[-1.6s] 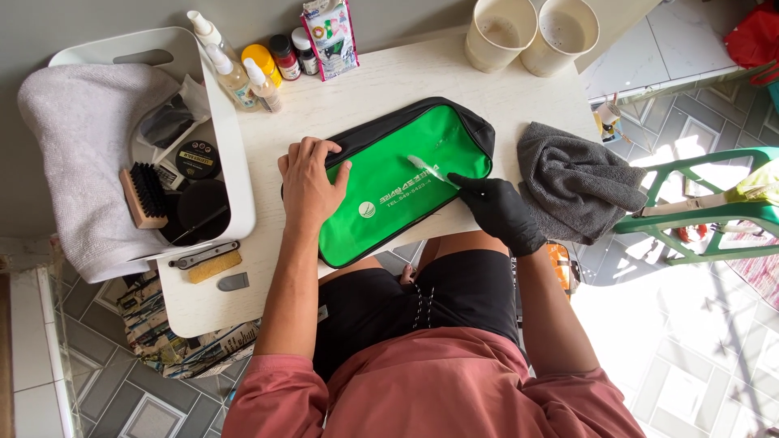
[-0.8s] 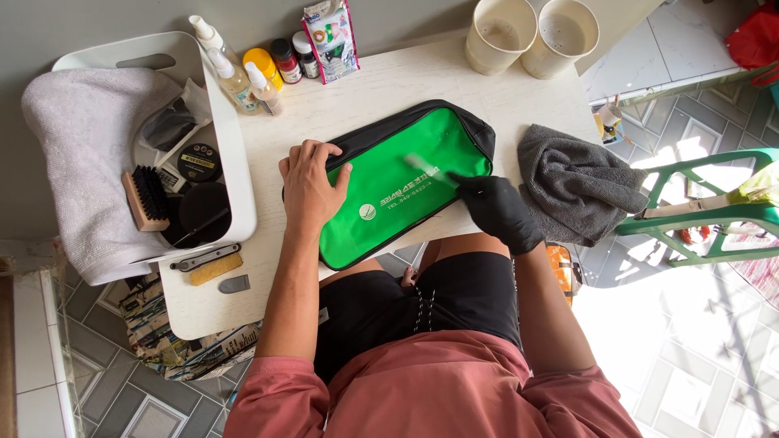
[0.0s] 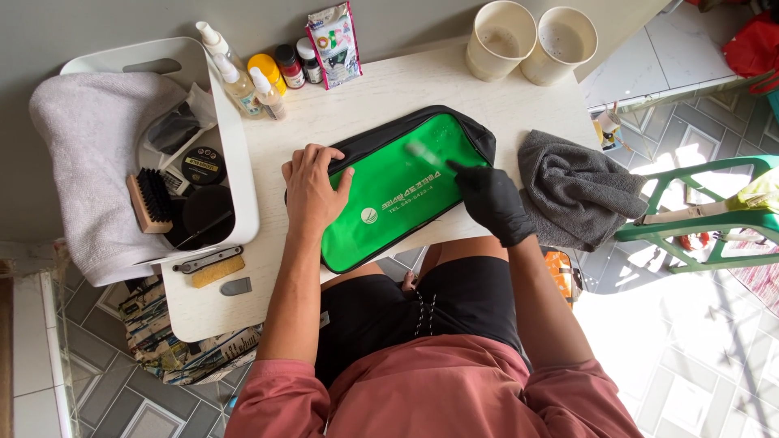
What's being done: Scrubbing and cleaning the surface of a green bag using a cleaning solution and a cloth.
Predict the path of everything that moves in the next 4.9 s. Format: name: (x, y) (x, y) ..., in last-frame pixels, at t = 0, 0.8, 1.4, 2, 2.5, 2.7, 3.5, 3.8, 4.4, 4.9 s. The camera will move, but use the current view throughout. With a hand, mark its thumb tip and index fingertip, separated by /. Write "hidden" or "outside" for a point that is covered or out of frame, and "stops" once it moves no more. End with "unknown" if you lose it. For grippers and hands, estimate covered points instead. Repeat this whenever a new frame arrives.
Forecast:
white toothbrush: (437, 162) (440, 151) (426, 169) (530, 44) (531, 36) (497, 141) (460, 190) (478, 165) (473, 147) (472, 145)
right hand: (465, 171)/(459, 164) (461, 170)/(454, 161) (457, 181)/(449, 167) (544, 53)/(535, 51) (544, 60)/(539, 59) (523, 158)/(512, 144) (495, 196)/(490, 188) (490, 186)/(486, 171) (488, 174)/(482, 159) (485, 169)/(479, 158)

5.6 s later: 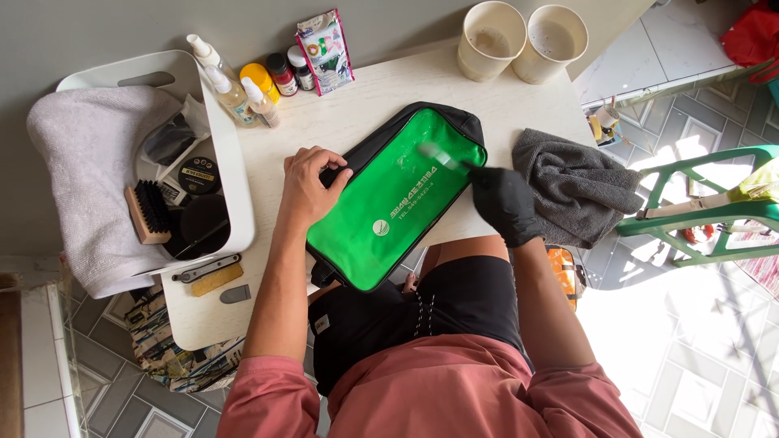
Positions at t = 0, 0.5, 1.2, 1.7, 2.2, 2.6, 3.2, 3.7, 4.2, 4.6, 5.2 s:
white toothbrush: (449, 162) (433, 174) (429, 172) (434, 145) (438, 141) (448, 164) (486, 167) (495, 172) (498, 177) (471, 198) (478, 157)
right hand: (469, 180)/(463, 169) (465, 184)/(455, 172) (464, 176)/(457, 167) (459, 154)/(454, 149) (460, 156)/(455, 150) (469, 177)/(460, 168) (499, 190)/(495, 178) (512, 198)/(506, 186) (518, 202)/(514, 187) (501, 214)/(496, 198) (492, 184)/(487, 171)

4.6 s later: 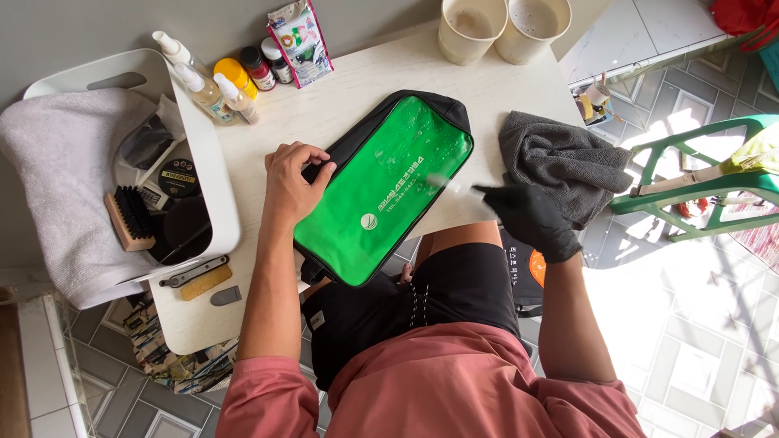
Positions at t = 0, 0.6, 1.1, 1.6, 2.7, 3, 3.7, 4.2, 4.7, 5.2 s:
white toothbrush: (460, 186) (465, 143) (451, 128) (433, 127) (423, 156) (416, 173) (438, 152) (444, 141) (442, 133) (420, 133)
right hand: (491, 200)/(484, 184) (480, 170)/(475, 157) (468, 153)/(460, 140) (442, 154)/(437, 145) (449, 164)/(441, 155) (451, 173)/(444, 164) (460, 170)/(452, 157) (462, 164)/(457, 151) (458, 156)/(453, 147) (432, 158)/(424, 147)

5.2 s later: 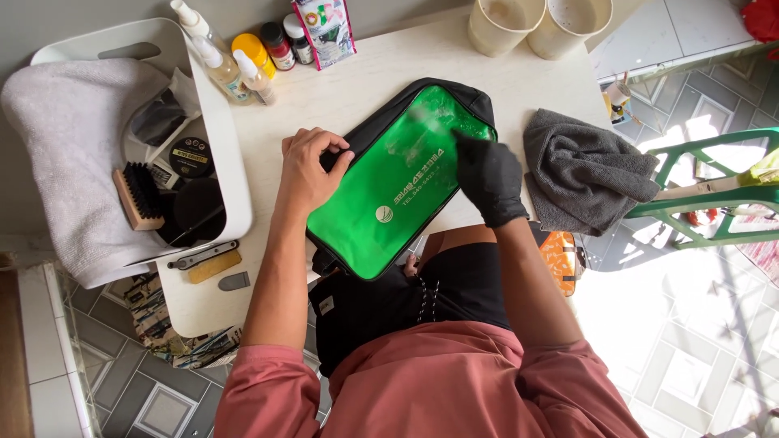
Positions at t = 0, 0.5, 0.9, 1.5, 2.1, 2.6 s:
white toothbrush: (443, 127) (425, 171) (484, 141) (475, 189) (484, 186) (456, 206)
right hand: (453, 154)/(445, 142) (462, 175)/(452, 165) (495, 169)/(491, 154) (505, 203)/(505, 190) (505, 205)/(502, 191) (492, 208)/(488, 199)

